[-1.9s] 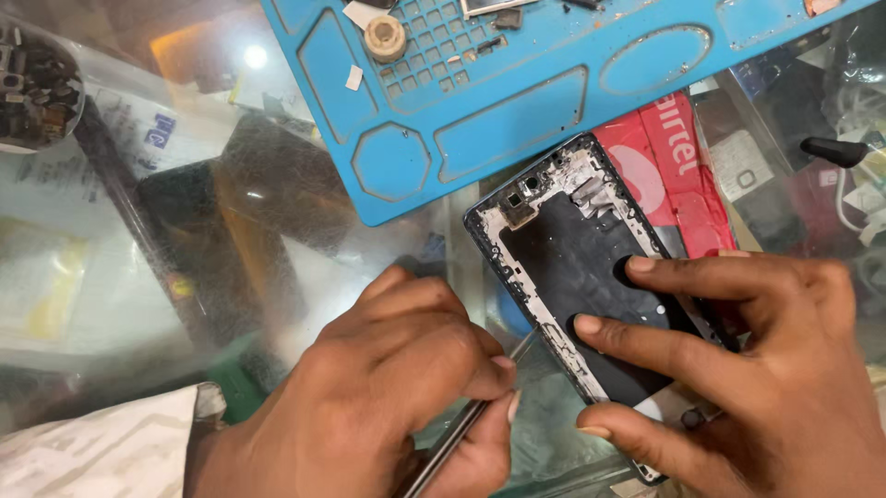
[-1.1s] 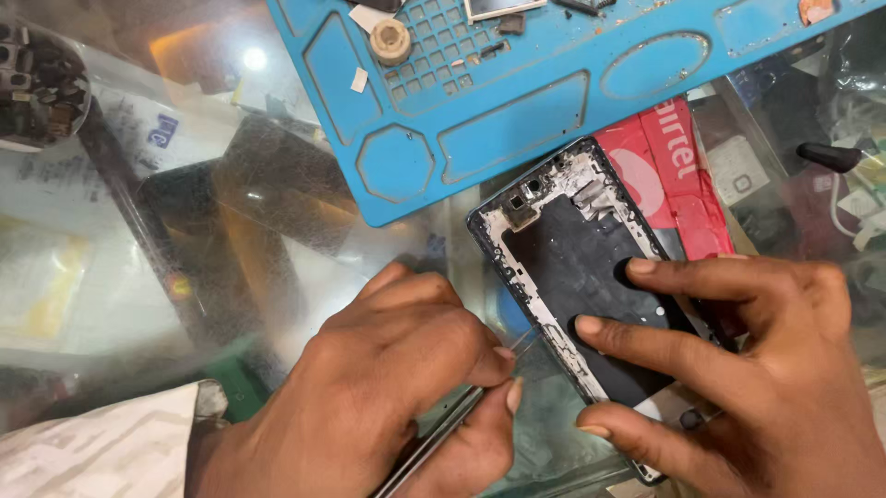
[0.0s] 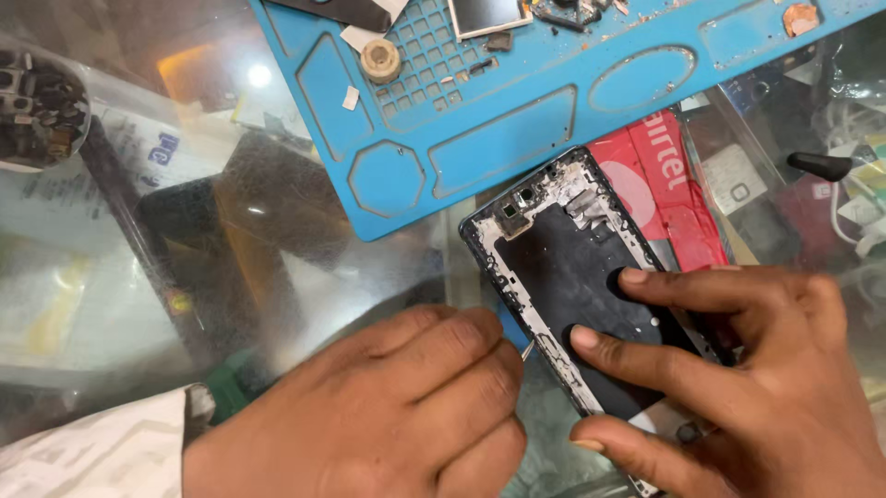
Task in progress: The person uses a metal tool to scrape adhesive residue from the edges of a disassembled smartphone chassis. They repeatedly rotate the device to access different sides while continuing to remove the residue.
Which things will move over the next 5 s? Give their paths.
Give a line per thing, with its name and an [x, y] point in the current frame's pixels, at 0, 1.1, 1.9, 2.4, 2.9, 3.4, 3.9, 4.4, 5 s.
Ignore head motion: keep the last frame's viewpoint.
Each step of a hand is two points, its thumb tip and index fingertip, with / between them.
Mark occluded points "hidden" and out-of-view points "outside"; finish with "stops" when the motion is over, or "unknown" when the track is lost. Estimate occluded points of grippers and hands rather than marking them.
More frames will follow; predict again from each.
disassembled smartphone chassis: [605, 313] [602, 307] [604, 306] [601, 306] [607, 305] [605, 307] [604, 307] [604, 304] [602, 294]
metal tweezers: [526, 353] [511, 353] [508, 345] [386, 446] [396, 443] [363, 445] [427, 465] [440, 468] [414, 450]
left hand: [465, 463]/[482, 417] [465, 459]/[474, 397] [459, 453]/[468, 396] [502, 397]/[473, 379] [494, 403]/[463, 389] [492, 394]/[460, 380] [522, 430]/[494, 412] [516, 449]/[482, 420] [518, 405]/[493, 385]
right hand: [581, 440]/[587, 340] [579, 428]/[588, 329] [584, 418]/[587, 329] [585, 410]/[585, 328] [597, 393]/[591, 324] [597, 394]/[589, 329] [596, 392]/[589, 330] [597, 399]/[588, 327] [596, 391]/[586, 322]

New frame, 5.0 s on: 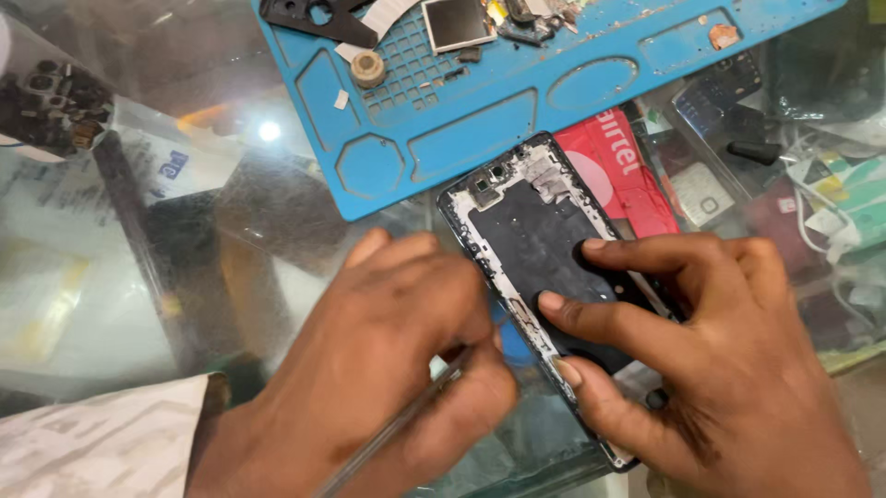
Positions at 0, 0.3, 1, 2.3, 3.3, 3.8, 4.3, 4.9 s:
disassembled smartphone chassis: [574, 288] [575, 287] [574, 299] [588, 295] [609, 327] [597, 305] [591, 301] [587, 298]
metal tweezers: [401, 418] [415, 413] [485, 445] [452, 428] [482, 447] [446, 443] [438, 444] [465, 460]
left hand: [496, 377]/[473, 358] [496, 381]/[464, 365] [507, 423]/[496, 410] [500, 411]/[489, 403] [506, 429]/[507, 411] [525, 408]/[505, 399] [532, 403]/[516, 391] [530, 441]/[508, 415]
right hand: [574, 379]/[560, 313] [572, 377]/[558, 311] [576, 382]/[567, 323] [600, 366]/[579, 317] [593, 399]/[581, 321] [586, 376]/[561, 295] [581, 367]/[557, 294] [582, 369]/[558, 290]

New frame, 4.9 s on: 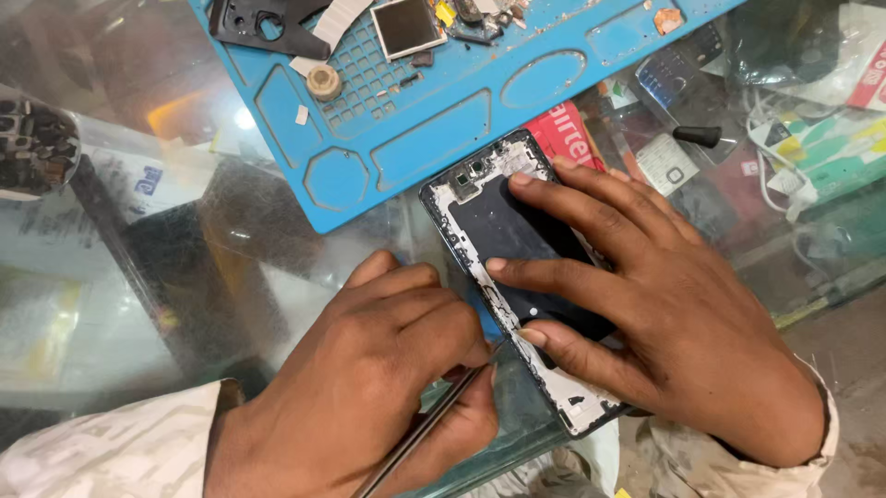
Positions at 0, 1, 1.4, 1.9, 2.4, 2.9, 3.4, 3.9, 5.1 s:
metal tweezers: [424, 426] [434, 437] [420, 429] [379, 419] [405, 427] [417, 453] [410, 469] hidden [418, 426]
left hand: [481, 405]/[461, 385] [483, 410]/[465, 379] [486, 397]/[467, 371] [497, 385]/[482, 371] [480, 382]/[468, 362] [490, 369]/[512, 327] [465, 395]/[484, 345] [478, 410]/[479, 373] [494, 395]/[454, 394]

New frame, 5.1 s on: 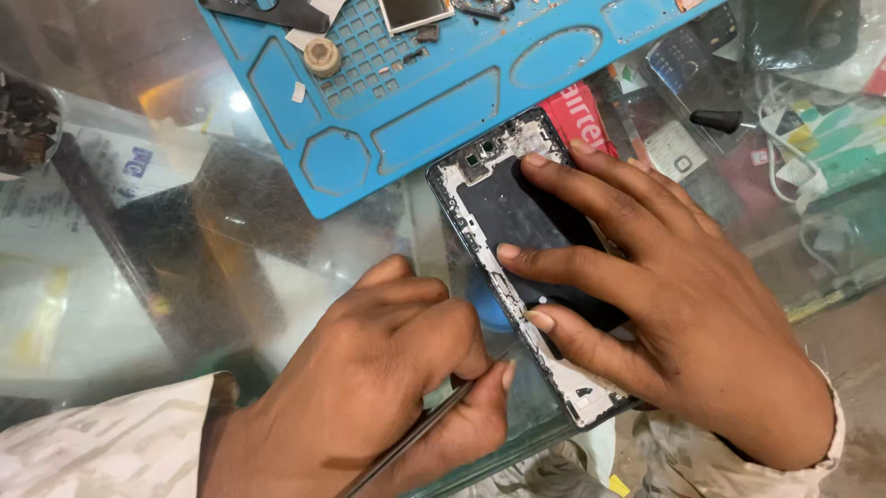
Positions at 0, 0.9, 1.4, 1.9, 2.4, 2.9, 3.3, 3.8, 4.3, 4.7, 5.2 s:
disassembled smartphone chassis: [540, 261] [542, 258] [541, 255] [540, 253] [538, 252] [537, 251] [536, 251] [537, 253] [551, 256] [562, 247] [536, 255]
metal tweezers: [419, 430] [417, 437] [461, 451] [480, 479] [478, 483] [476, 480] [478, 470] [471, 464] [484, 477] [485, 466] [428, 462]
left hand: [502, 397]/[458, 396] [535, 368]/[490, 372] [518, 424]/[479, 420] [522, 464]/[479, 450] [509, 443]/[493, 435] [521, 466]/[484, 448] [523, 452]/[493, 439] [516, 455]/[473, 437] [513, 454]/[478, 454] [512, 441]/[481, 446] [470, 454]/[430, 441]
right hand: [536, 321]/[515, 257] [541, 319]/[516, 256] [536, 317]/[516, 253] [533, 317]/[513, 253] [518, 330]/[518, 251] [516, 326]/[515, 251] [518, 325]/[516, 255] [517, 324]/[515, 255] [521, 319]/[519, 262] [569, 361]/[547, 261] [565, 433]/[530, 321]

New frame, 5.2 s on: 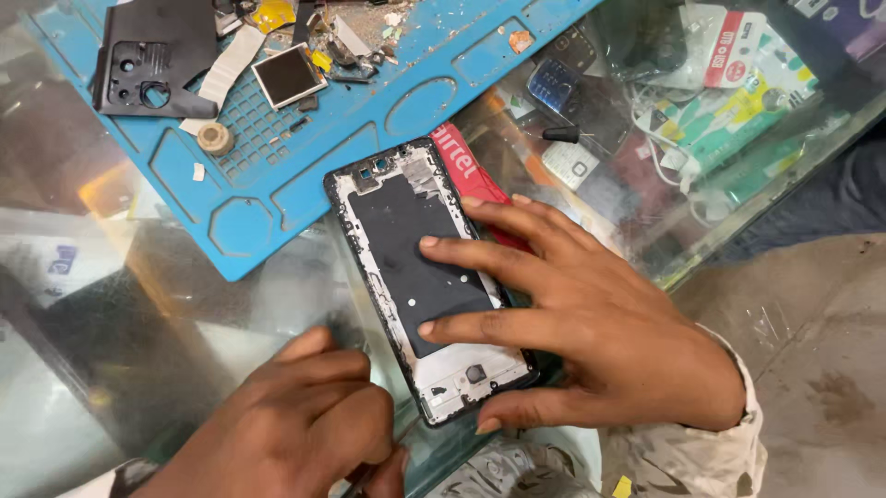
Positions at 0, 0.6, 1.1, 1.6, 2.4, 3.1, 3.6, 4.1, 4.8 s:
metal tweezers: [357, 484] [356, 472] [355, 469] [352, 459] [360, 458] [299, 450] [290, 469] [258, 388] [232, 349]
left hand: [401, 470]/[353, 463] [404, 444]/[345, 460] [403, 445]/[360, 451] [398, 433]/[357, 442] [416, 439]/[358, 442] [393, 406]/[345, 410] [374, 411]/[339, 410] [379, 346]/[338, 337] [362, 301]/[314, 300]
right hand: [477, 431]/[429, 336] [469, 431]/[432, 311] [471, 432]/[434, 314] [470, 433]/[434, 318] [474, 428]/[435, 312] [469, 416]/[425, 311] [472, 414]/[424, 310] [474, 410]/[425, 308] [483, 410]/[430, 312]

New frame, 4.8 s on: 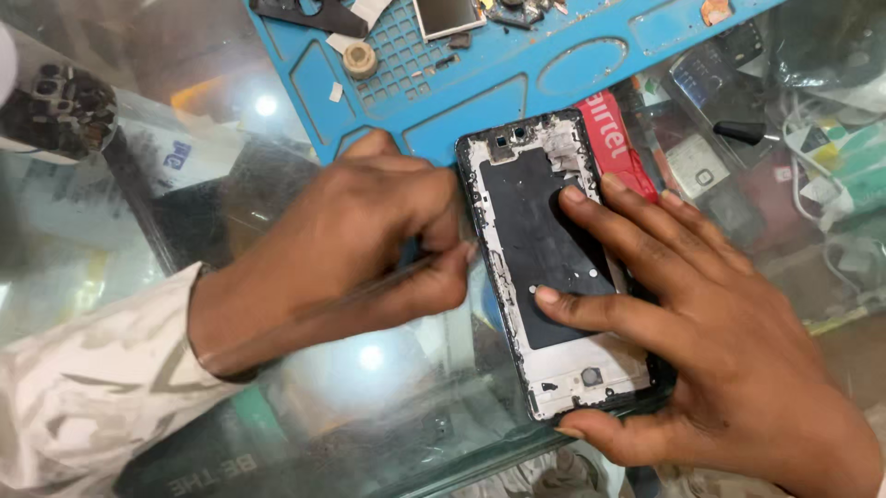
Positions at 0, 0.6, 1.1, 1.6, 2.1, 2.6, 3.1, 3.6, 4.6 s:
disassembled smartphone chassis: [555, 263] [562, 301] [588, 317] [598, 324] [599, 332] [577, 345] [575, 346] [578, 343] [579, 340]
metal tweezers: [353, 300] [385, 397] [364, 350] [370, 366] [362, 356] [339, 386] [376, 390] [355, 381] [364, 384]
left hand: [483, 281]/[443, 269] [473, 344]/[439, 333] [483, 295]/[438, 290] [474, 297]/[429, 292] [444, 322]/[439, 300] [442, 344]/[421, 325] [448, 361]/[426, 338] [435, 370]/[418, 347] [454, 368]/[429, 347]
right hand: [573, 420]/[546, 308] [563, 443]/[541, 285] [545, 420]/[537, 247] [567, 411]/[538, 259] [561, 421]/[538, 283] [537, 419]/[521, 284] [540, 417]/[520, 284] [539, 415]/[518, 282] [540, 408]/[522, 275]

